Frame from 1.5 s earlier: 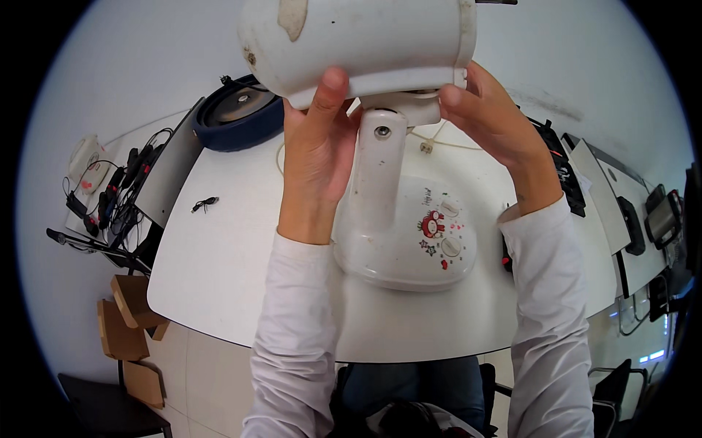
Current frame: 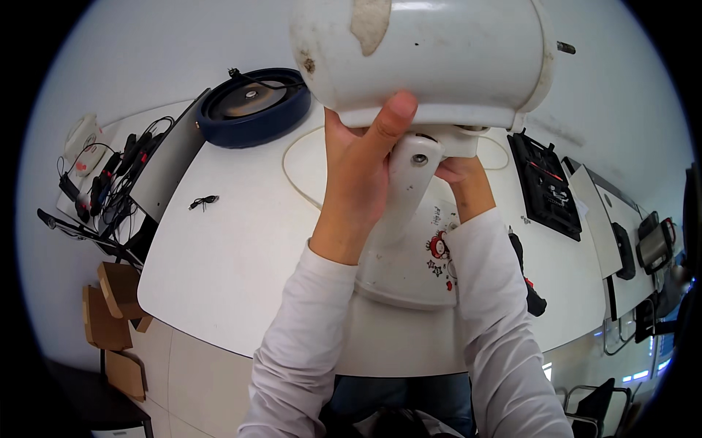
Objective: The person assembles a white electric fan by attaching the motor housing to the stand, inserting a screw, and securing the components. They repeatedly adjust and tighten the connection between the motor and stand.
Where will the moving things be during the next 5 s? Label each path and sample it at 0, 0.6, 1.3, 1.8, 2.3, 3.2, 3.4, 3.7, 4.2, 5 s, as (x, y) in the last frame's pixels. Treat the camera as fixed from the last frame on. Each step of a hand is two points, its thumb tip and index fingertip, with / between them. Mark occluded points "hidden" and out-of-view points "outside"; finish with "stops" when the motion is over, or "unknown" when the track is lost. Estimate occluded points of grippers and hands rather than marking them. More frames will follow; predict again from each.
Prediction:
white fan motor housing: (422, 57) (403, 55) (411, 57) (405, 55) (398, 55) (396, 44) (379, 49) (340, 67) (302, 123) (308, 126)
white fan stand with cartoon base: (404, 235) (406, 235) (406, 235) (409, 235) (403, 238) (403, 241) (403, 242) (407, 245) (406, 247) (418, 249)
left hand: (410, 98)/(378, 60) (386, 97)/(368, 59) (397, 96)/(367, 56) (394, 94)/(365, 58) (388, 94)/(355, 60) (393, 97)/(356, 63) (383, 106)/(347, 69) (350, 118)/(342, 89) (332, 155)/(342, 138) (398, 155)/(390, 123)
right hand: (438, 117)/(405, 99) (424, 119)/(409, 103) (426, 122)/(409, 103) (443, 147)/(425, 116) (411, 155)/(414, 130) (410, 158)/(409, 126) (410, 157)/(410, 120) (407, 156)/(406, 118) (404, 150)/(404, 114) (409, 154)/(408, 116)

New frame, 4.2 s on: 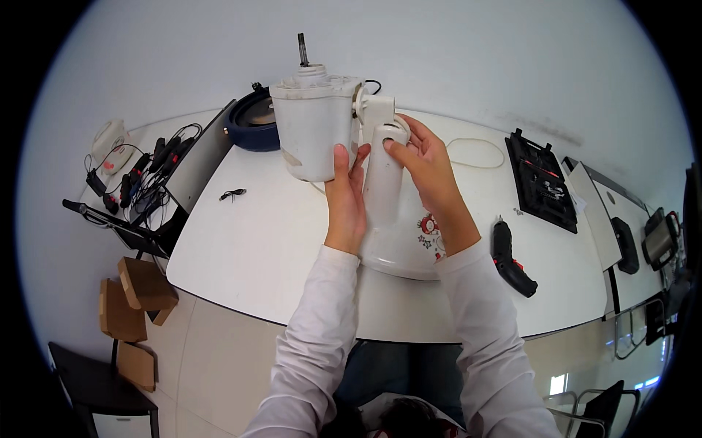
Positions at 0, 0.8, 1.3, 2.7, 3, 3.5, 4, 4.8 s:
white fan motor housing: (315, 126) (319, 128) (318, 128) (319, 127) (319, 126) (317, 127) (323, 122) (330, 102)
white fan stand with cartoon base: (395, 219) (404, 220) (404, 220) (404, 213) (405, 213) (403, 212) (410, 215) (403, 244)
left hand: (337, 148)/(347, 139) (384, 146)/(381, 124) (388, 145)/(386, 132) (386, 144)/(390, 138) (387, 147)/(390, 140) (387, 147)/(389, 140) (386, 146)/(390, 134) (338, 148)/(376, 143)
right hand: (389, 142)/(392, 118) (392, 145)/(395, 119) (413, 136)/(398, 120) (398, 111)/(383, 114) (411, 121)/(385, 117) (393, 107)/(387, 117) (399, 107)/(389, 120) (404, 146)/(399, 129)

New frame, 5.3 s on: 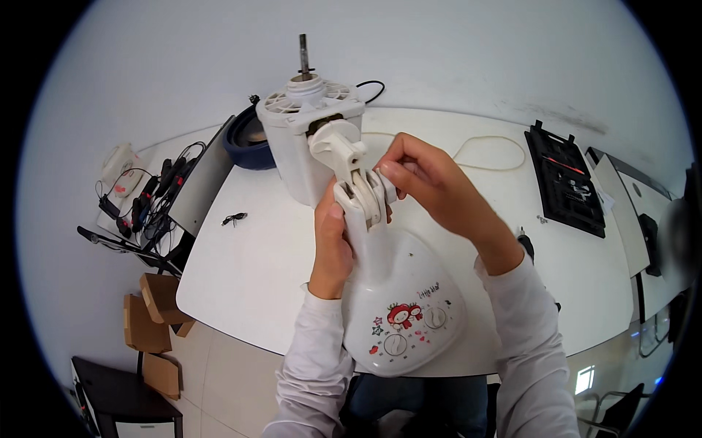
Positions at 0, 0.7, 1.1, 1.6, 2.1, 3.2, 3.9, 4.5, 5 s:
white fan stand with cartoon base: (391, 289) (387, 287) (382, 289) (371, 295) (363, 298) (371, 294) (374, 294) (386, 290) (394, 290)
white wing knob screw: (387, 186) (398, 190) (402, 179) (415, 182) hidden (423, 188) (414, 190) (400, 184) (391, 190)
left hand: (330, 200)/(370, 175) (338, 205)/(371, 177) (336, 200)/(377, 172) (347, 189)/(374, 191) (353, 189)/(371, 199) (349, 191)/(377, 193) (338, 192)/(381, 183) (332, 193)/(380, 177) (318, 193)/(370, 178)
right hand: (385, 168)/(382, 174) (406, 191)/(391, 177) (393, 183)/(395, 184) (398, 149)/(440, 195) (422, 181)/(410, 155) (402, 161)/(401, 180) (406, 195)/(394, 169) (395, 174)/(396, 177) (406, 189)/(390, 174)

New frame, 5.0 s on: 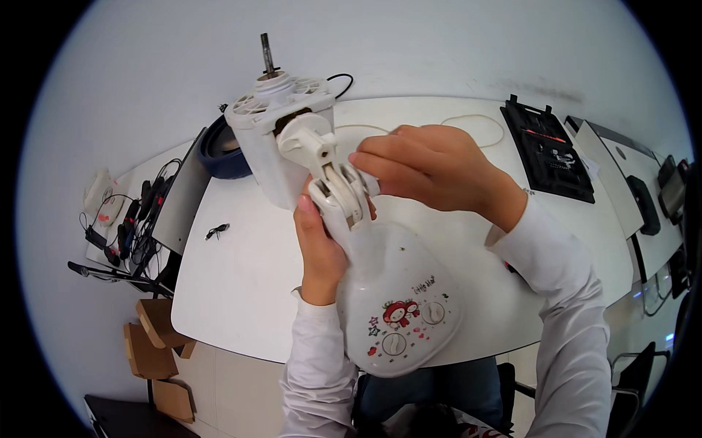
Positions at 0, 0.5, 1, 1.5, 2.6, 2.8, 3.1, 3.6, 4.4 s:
white fan motor housing: (276, 140) (280, 139) (277, 141) (276, 136) (284, 119) (286, 121) (285, 122) (282, 125) (306, 114)
white fan stand with cartoon base: (386, 285) (384, 286) (382, 286) (386, 285) (391, 277) (392, 278) (393, 279) (391, 279) (410, 269)
white wing knob screw: (369, 181) (367, 177) (372, 177) (373, 178) (348, 184) (350, 187) (344, 184) (349, 175) (361, 178)
left hand: (292, 194)/(346, 171) (295, 195)/(356, 177) (298, 192)/(353, 171) (305, 201)/(349, 175) (264, 234)/(282, 178) (261, 237)/(282, 177) (260, 238)/(282, 179) (260, 234)/(278, 182) (279, 228)/(333, 180)
right hand: (385, 178)/(365, 164) (365, 174)/(373, 183) (391, 178)/(371, 155) (384, 185)/(368, 167) (361, 191)/(373, 180) (362, 193)/(373, 182) (362, 196)/(370, 185) (369, 190)/(368, 187) (381, 179)/(359, 165)

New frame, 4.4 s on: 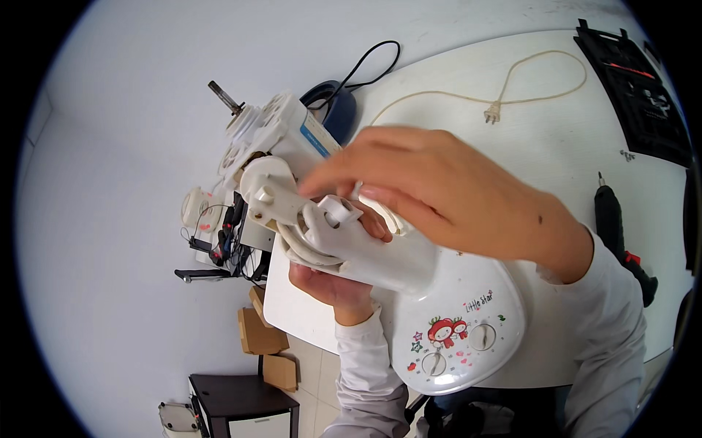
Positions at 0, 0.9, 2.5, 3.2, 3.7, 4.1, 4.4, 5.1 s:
white fan motor housing: (283, 146) (284, 148) (280, 147) (277, 144) (280, 145) (271, 167) (259, 179) (261, 181)
white fan stand with cartoon base: (434, 297) (434, 296) (430, 297) (430, 299) (432, 301) (410, 309) (393, 316) (390, 314)
white wing knob screw: (339, 211) (340, 224) (327, 206) (321, 203) (341, 202) (356, 201) (371, 202) (364, 193)
left hand: (287, 263)/(330, 208) (281, 265)/(297, 206) (281, 261)/(296, 203) (274, 265)/(288, 201) (278, 251)/(294, 199) (300, 241)/(346, 188) (298, 238)/(359, 186) (301, 235)/(357, 180)
right hand: (371, 203)/(333, 197) (364, 215)/(351, 206) (340, 218)/(344, 200) (331, 210)/(350, 198) (329, 198)/(351, 199) (377, 188)/(336, 170) (383, 199)/(342, 183) (368, 189)/(357, 183)

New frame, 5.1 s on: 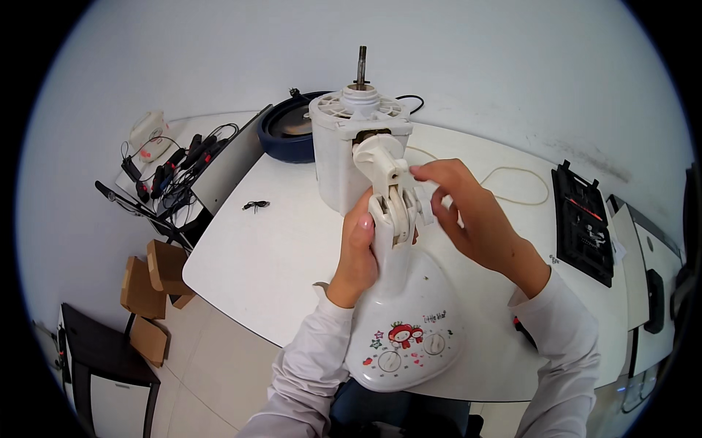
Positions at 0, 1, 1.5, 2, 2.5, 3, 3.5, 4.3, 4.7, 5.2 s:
white fan motor housing: (352, 147) (350, 148) (342, 151) (343, 150) (344, 149) (343, 152) (348, 155) (371, 102) (402, 91) (428, 112)
white fan stand with cartoon base: (399, 302) (396, 301) (391, 304) (392, 305) (391, 303) (397, 307) (383, 312) (394, 318) stops
white wing knob screw: (422, 204) (427, 207) (433, 204) (432, 204) (434, 207) (427, 204) (425, 201) (424, 198) (431, 204) (436, 216)
left hand: (361, 210)/(402, 191) (364, 214)/(401, 195) (371, 214)/(409, 188) (371, 214)/(406, 186) (365, 213)/(407, 181) (368, 211)/(408, 190) (338, 200)/(368, 209) (311, 92)/(371, 95) (324, 81)/(370, 82) (335, 89)/(364, 74)
right hand: (429, 203)/(420, 194) (433, 214)/(421, 192) (436, 214)/(429, 187) (435, 187)/(436, 227) (438, 214)/(424, 190) (428, 201)/(418, 196) (411, 225)/(411, 182) (408, 224)/(409, 174) (410, 233)/(416, 180) (424, 233)/(422, 175)

